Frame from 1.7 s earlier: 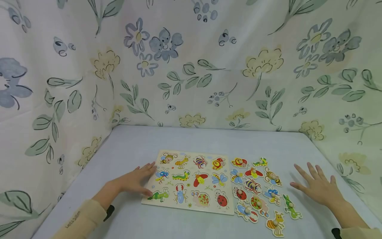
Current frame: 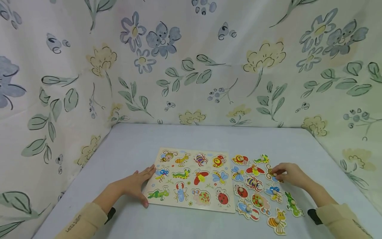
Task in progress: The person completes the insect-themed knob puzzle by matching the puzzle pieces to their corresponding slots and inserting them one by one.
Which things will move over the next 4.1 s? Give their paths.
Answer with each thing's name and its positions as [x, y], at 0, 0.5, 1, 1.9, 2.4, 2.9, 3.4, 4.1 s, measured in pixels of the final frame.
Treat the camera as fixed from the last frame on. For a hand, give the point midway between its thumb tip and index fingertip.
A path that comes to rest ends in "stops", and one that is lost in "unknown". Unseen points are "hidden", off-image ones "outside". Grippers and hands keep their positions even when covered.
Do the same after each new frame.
bee puzzle piece with curled antennae: [274, 174] [274, 173] [269, 172] [238, 164] [229, 164] [218, 165] [209, 165] [200, 161]
right hand: [275, 177] [275, 175] [268, 172] [238, 165] [229, 165] [217, 165] [210, 166] [200, 162]

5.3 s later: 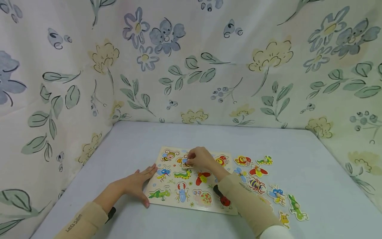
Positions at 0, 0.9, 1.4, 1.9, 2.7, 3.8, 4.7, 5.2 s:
bee puzzle piece with curled antennae: [186, 161] [175, 159] [169, 157] stops
right hand: [186, 163] [175, 159] [170, 160] [166, 158] [165, 157] [167, 156] [187, 157] [207, 162]

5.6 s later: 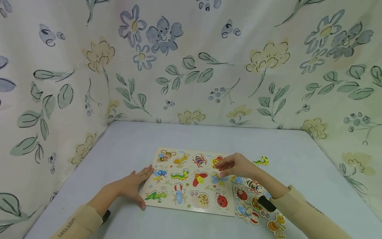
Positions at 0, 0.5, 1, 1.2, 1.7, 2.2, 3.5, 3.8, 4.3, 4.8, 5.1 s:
right hand: [218, 172] [241, 184] [259, 198] [266, 204] [273, 217] [274, 222] [276, 229] [276, 228] [276, 229] [274, 229] [271, 224]

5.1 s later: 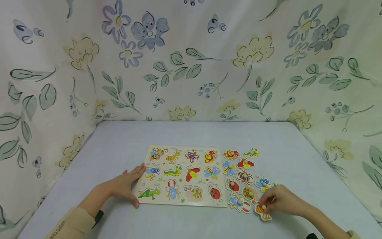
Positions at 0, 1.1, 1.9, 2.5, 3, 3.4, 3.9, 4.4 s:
orange ant puzzle piece: [264, 209] [251, 198] [236, 186] [220, 175] [212, 173] [206, 175] [203, 174] [199, 173]
right hand: [262, 212] [249, 200] [234, 187] [219, 176] [211, 174] [204, 176] [201, 175] [198, 174]

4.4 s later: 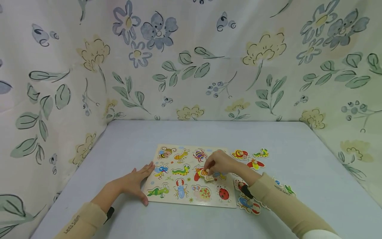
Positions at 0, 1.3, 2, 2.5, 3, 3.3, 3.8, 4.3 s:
orange ant puzzle piece: [207, 173] [198, 170] [195, 166] [192, 162] [187, 159] [184, 158] [180, 156] [180, 156]
right hand: [206, 174] [197, 170] [194, 167] [191, 163] [186, 159] [183, 158] [178, 155] [177, 157]

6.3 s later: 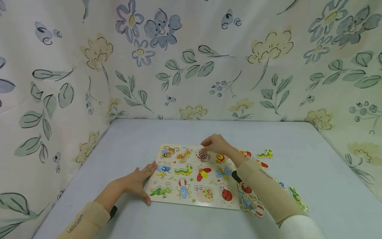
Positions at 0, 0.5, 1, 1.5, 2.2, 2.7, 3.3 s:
right hand: [201, 148] [218, 150] [230, 158] [251, 169] [258, 182] stops

